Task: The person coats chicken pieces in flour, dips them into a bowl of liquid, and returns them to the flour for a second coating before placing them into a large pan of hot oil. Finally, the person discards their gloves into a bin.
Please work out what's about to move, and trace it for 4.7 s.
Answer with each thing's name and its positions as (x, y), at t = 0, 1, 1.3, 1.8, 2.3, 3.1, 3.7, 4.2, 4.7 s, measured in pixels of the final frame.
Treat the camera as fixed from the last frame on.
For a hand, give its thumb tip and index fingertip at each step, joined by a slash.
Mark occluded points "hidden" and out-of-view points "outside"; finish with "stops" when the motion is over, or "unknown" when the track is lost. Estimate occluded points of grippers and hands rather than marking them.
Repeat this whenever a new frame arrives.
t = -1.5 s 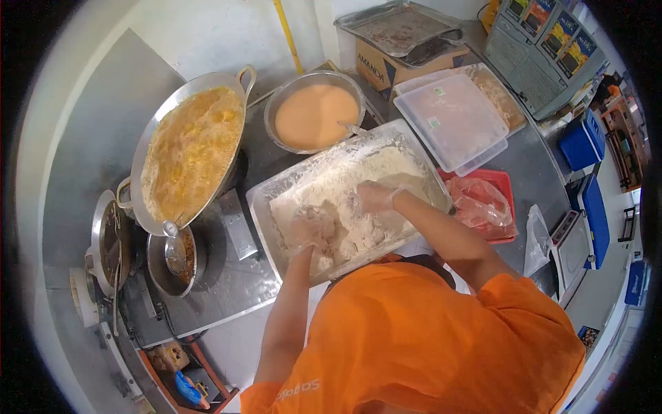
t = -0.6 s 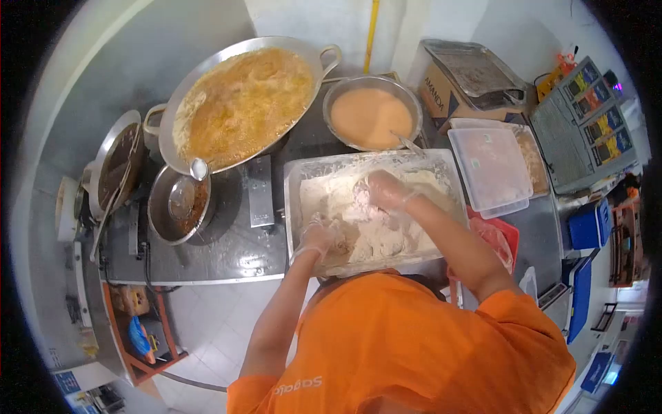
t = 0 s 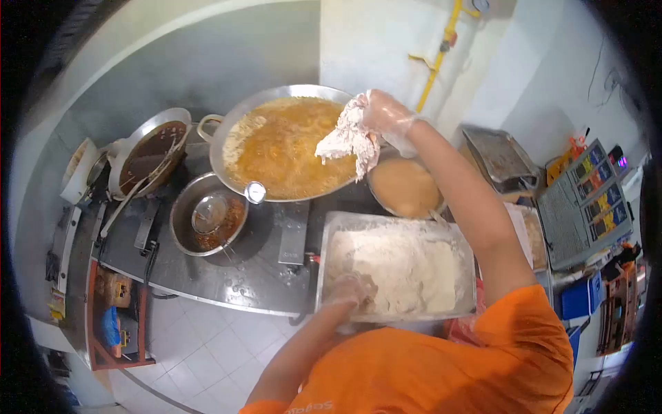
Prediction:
flour-coated chicken piece: hidden hidden hidden hidden (405, 279) (403, 260) (375, 156) (250, 154) hidden
left hand: (367, 285)/(358, 282) (362, 291)/(359, 282) (362, 268)/(365, 264) (384, 247)/(387, 251) (386, 262)/(390, 264) (394, 269)/(395, 252) (381, 308)/(373, 293) (369, 304)/(366, 294) (372, 302)/(371, 295)
right hand: (361, 125)/(351, 118) (339, 86)/(339, 78) (426, 254)/(431, 248) (415, 267)/(413, 262) (416, 280)/(422, 279) (408, 267)/(411, 265) (380, 156)/(380, 154) (248, 140)/(248, 138) (289, 96)/(290, 95)

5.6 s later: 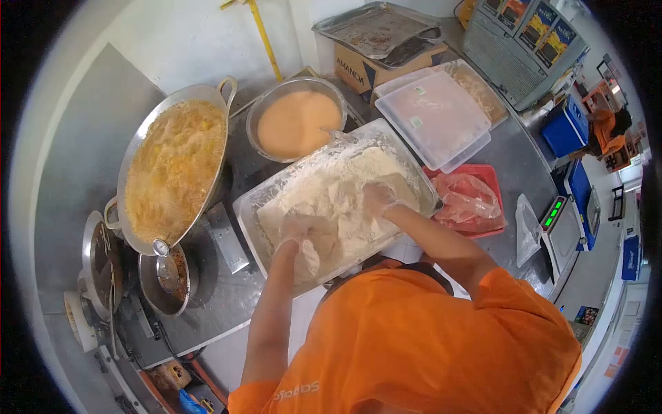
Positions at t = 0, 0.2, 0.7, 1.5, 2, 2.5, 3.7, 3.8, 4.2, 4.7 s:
flour-coated chicken piece: hidden hidden hidden (292, 216) (289, 215) (306, 208) (187, 181) (193, 163) hidden hidden
left hand: (316, 218)/(311, 218) (322, 220)/(303, 216) (306, 224)/(294, 219) (308, 221)/(297, 213) (303, 223)/(290, 211) (317, 217)/(306, 204) (315, 261)/(307, 243) (316, 261)/(308, 242) (316, 249)/(308, 245) (329, 220)/(321, 212)
right hand: (361, 206)/(364, 197) (353, 213)/(358, 208) (351, 230)/(350, 219) (344, 231)/(343, 223) (343, 236)/(341, 232) (320, 212)/(316, 207) (177, 165)/(180, 155) (183, 150)/(186, 143) (291, 158)/(305, 153) (331, 196)/(339, 180)

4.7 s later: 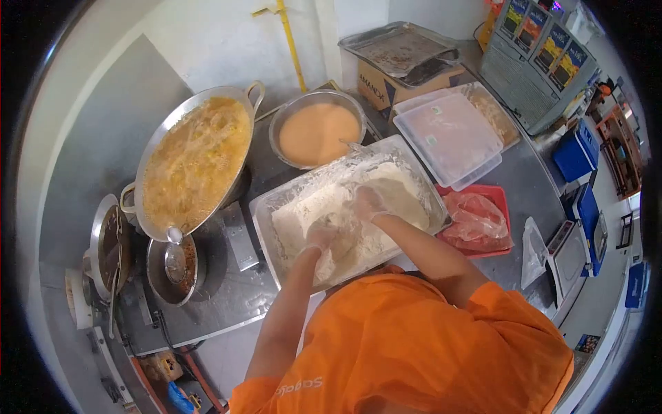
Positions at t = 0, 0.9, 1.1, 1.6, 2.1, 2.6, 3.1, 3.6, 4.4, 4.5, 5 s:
flour-coated chicken piece: hidden hidden hidden hidden (349, 227) (365, 207) (212, 132) (184, 127) hidden hidden hidden
left hand: (341, 228)/(333, 220) (323, 224)/(314, 217) (354, 224)/(338, 212) (337, 227)/(335, 224) (327, 238)/(328, 230) (309, 256)/(308, 251) (309, 257)/(308, 254) (310, 253)/(304, 247) (327, 223)/(327, 225) (333, 210)/(338, 212) (321, 207)/(318, 206)
right hand: (345, 205)/(354, 190) (352, 245)/(354, 235) (374, 233)/(373, 227) (375, 229)/(371, 212) (349, 234)/(347, 225) (365, 204)/(363, 198) (206, 106)/(205, 105) (178, 122)/(184, 113) (360, 215)/(367, 198) (357, 226)/(365, 209) (357, 188)/(360, 187)

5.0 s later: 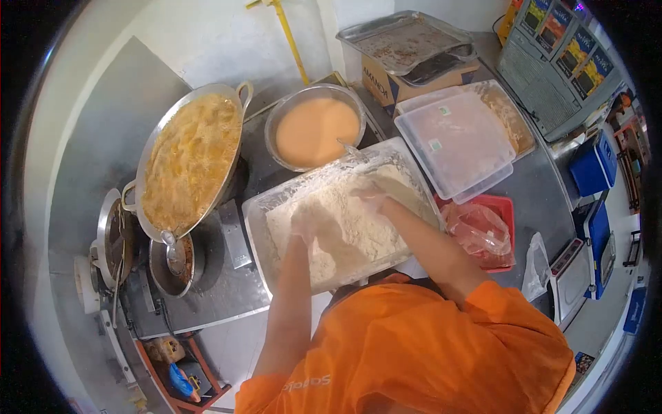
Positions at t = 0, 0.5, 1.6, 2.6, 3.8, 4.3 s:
left hand: (314, 210)/(313, 208) (335, 252)/(336, 244) (306, 217)/(310, 212) (301, 223)/(321, 216) (352, 311)/(358, 310) (367, 259)/(367, 256)
right hand: (353, 192)/(358, 190) (374, 247)/(384, 229) (346, 220)/(339, 208) (302, 216)/(296, 210) (435, 323)/(432, 323) (417, 326)/(414, 325)

